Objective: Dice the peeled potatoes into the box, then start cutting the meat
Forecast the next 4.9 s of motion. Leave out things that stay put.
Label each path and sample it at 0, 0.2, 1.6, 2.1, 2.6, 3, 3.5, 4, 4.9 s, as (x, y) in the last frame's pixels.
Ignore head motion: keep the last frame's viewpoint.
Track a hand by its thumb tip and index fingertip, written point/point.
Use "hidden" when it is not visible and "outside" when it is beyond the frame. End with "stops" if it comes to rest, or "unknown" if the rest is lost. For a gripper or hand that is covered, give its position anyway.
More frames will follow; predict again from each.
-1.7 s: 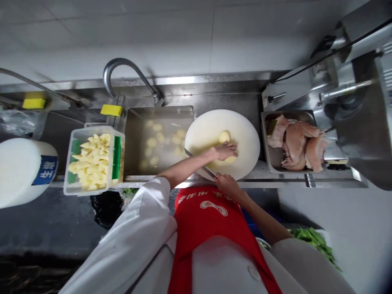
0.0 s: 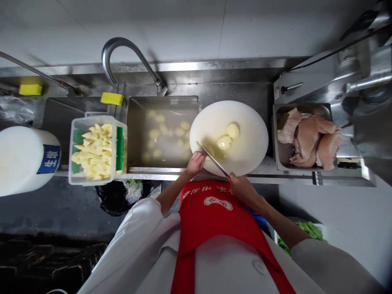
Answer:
steel cleaver: (213, 159) (211, 159) (221, 154) (217, 148) (254, 161) (239, 164) (200, 160) (108, 155) (250, 165)
peeled potato half: (205, 155) (204, 155) (214, 156) (213, 155) hidden hidden hidden hidden hidden
peeled potato half: (233, 131) (233, 131) (233, 131) (233, 131) (233, 131) (233, 131) (233, 131) (233, 131) (226, 136)
bunch of potato chunks: hidden hidden hidden hidden (224, 150) (225, 153) (196, 141) (89, 149) hidden
left hand: (205, 158)/(208, 157) (205, 159)/(208, 157) (211, 161)/(212, 158) (210, 159)/(211, 158) (227, 149)/(228, 140) (225, 169)/(232, 152) (204, 151)/(203, 138) (89, 140)/(84, 139) (231, 144)/(231, 134)
right hand: (231, 179)/(231, 181) (226, 178)/(226, 180) (231, 176)/(232, 178) (227, 170)/(228, 174) (257, 182)/(260, 193) (234, 180)/(235, 189) (198, 170)/(198, 174) (129, 162)/(135, 168) (254, 185)/(254, 190)

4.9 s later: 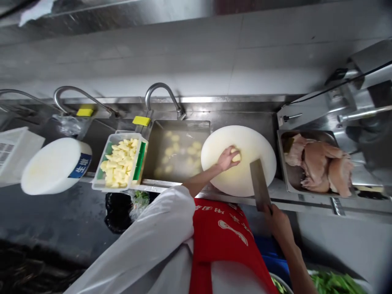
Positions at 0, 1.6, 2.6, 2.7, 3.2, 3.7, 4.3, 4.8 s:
steel cleaver: (260, 185) (237, 154) (231, 150) (230, 150) (233, 152) (233, 151) (217, 155) (257, 154)
peeled potato half: (235, 155) (230, 160) (237, 166) (238, 167) (232, 163) (223, 163) (225, 163) (229, 161)
left hand: (240, 162)/(240, 153) (233, 159)/(234, 161) unknown
right hand: (265, 205)/(265, 211) (247, 173)/(249, 175) (243, 180)/(245, 177) (243, 180)/(244, 177) (245, 177)/(247, 176) (242, 174)/(245, 175) (227, 175)/(229, 177) (259, 178)/(262, 181)

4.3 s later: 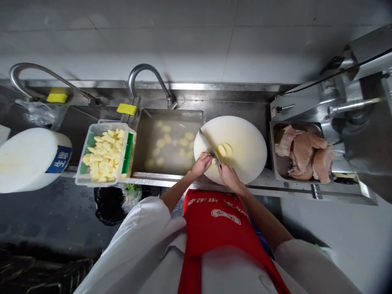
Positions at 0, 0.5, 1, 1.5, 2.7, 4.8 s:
steel cleaver: (209, 147) (249, 145) (249, 156) (243, 151) (216, 147) (160, 142)
peeled potato half: (218, 155) (222, 152) (230, 153) (233, 153) (216, 158) hidden
left hand: (212, 160)/(214, 160) (218, 160)/(227, 149) (229, 153)/(234, 151) (231, 152)/(231, 153) (215, 160)/(214, 159) (113, 145)/(109, 142)
right hand: (219, 166)/(221, 168) (250, 169)/(252, 171) (250, 178)/(251, 180) (246, 174)/(248, 176) (226, 168)/(228, 170) (161, 166)/(170, 173)

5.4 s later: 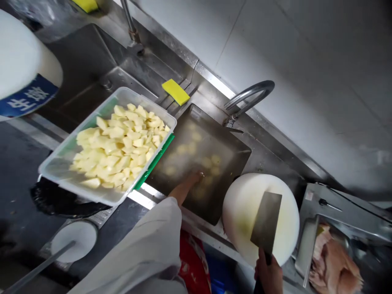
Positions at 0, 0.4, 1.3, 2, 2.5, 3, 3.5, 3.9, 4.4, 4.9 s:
steel cleaver: (253, 213) (265, 220) (269, 237) (273, 233) (277, 231) (274, 228) (279, 251) (288, 255) (276, 233) (274, 247)
whole peeled potato: hidden hidden (256, 216) (260, 212) (259, 208) (259, 208) (259, 214) (254, 218) (254, 218) (256, 223)
small potato scrap: hidden hidden hidden hidden hidden hidden (283, 223) (282, 215) (104, 273) hidden

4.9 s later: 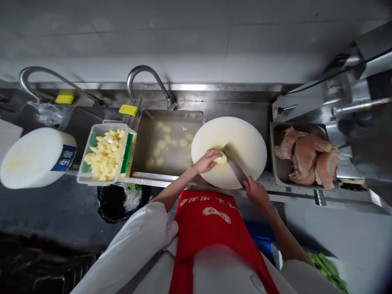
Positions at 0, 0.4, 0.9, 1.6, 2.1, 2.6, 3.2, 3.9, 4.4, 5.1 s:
steel cleaver: (235, 166) (229, 167) (219, 155) (225, 151) (224, 155) (233, 173) (234, 147) (219, 140) (207, 151) (231, 154)
peeled potato half: hidden hidden hidden (232, 152) (231, 155) (228, 147) (229, 149) (228, 144) stops
left hand: (219, 164)/(224, 158) (217, 163)/(220, 162) (217, 160)/(220, 159) (221, 168)/(224, 164) (230, 157)/(233, 155) (224, 143)/(226, 142) (228, 147)/(230, 149) (212, 149)/(213, 149) (217, 163)/(219, 162) (215, 170)/(218, 161)
right hand: (245, 182)/(246, 183) (243, 190)/(244, 189) (232, 175)/(232, 174) (240, 171)/(240, 170) (235, 175)/(235, 167) (251, 199)/(248, 200) (252, 160)/(255, 162) (235, 155)/(238, 158) (223, 166)/(224, 167) (240, 173)/(242, 177)

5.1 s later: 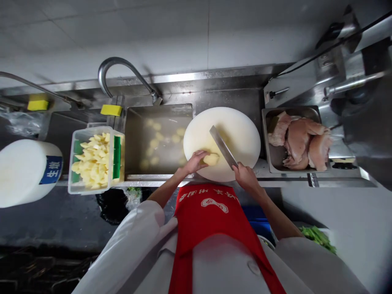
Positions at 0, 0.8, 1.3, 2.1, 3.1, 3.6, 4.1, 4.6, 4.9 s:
steel cleaver: (224, 147) (203, 147) (200, 146) (211, 126) (231, 124) (223, 124) (250, 127) (236, 145) (247, 154)
left hand: (209, 165)/(211, 155) (206, 162)/(208, 162) (202, 164)/(204, 163) (196, 154)/(198, 154) (220, 140)/(222, 138) (221, 139)/(224, 139) (208, 136)/(209, 131) (225, 158)/(227, 136) (228, 159)/(235, 141)
right hand: (233, 166)/(236, 169) (217, 167)/(218, 168) (211, 167)/(213, 170) (217, 150)/(218, 153) (233, 142)/(233, 145) (228, 143)/(228, 146) (250, 141)/(251, 147) (243, 165)/(245, 168) (246, 170)/(249, 177)

